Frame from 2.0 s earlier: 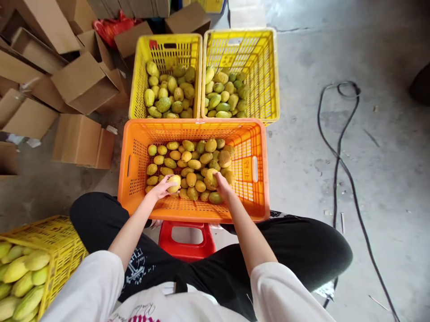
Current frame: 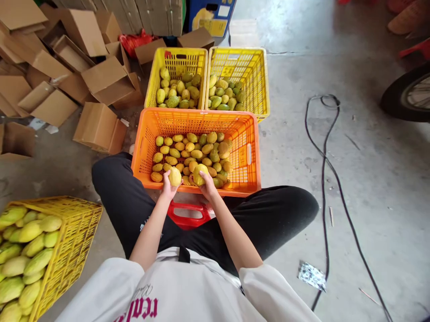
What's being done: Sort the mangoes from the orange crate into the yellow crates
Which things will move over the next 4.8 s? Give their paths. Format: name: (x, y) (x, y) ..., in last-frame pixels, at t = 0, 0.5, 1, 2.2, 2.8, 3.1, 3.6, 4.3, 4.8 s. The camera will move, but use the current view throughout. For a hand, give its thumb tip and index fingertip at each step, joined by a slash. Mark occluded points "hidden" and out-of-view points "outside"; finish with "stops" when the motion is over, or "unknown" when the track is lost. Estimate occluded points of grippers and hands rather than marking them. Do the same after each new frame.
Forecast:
small yellow mango: (174, 177) (178, 177) (184, 179) (181, 178) (181, 177) (181, 177) (180, 175) stops
left hand: (170, 170)/(175, 171) (173, 168)/(180, 169) (187, 171)/(183, 173) (183, 169)/(183, 171) (184, 170)/(181, 169) (181, 169)/(180, 170) (176, 167)/(183, 168) (177, 169)/(179, 169) (173, 167)/(182, 168)
right hand: (200, 171)/(200, 170) (206, 170)/(201, 171) (209, 169)/(199, 171) (202, 167)/(199, 170) (205, 168)/(200, 171) (202, 168)/(197, 170) (200, 169)/(197, 169) (202, 166)/(198, 167) (208, 169)/(201, 170)

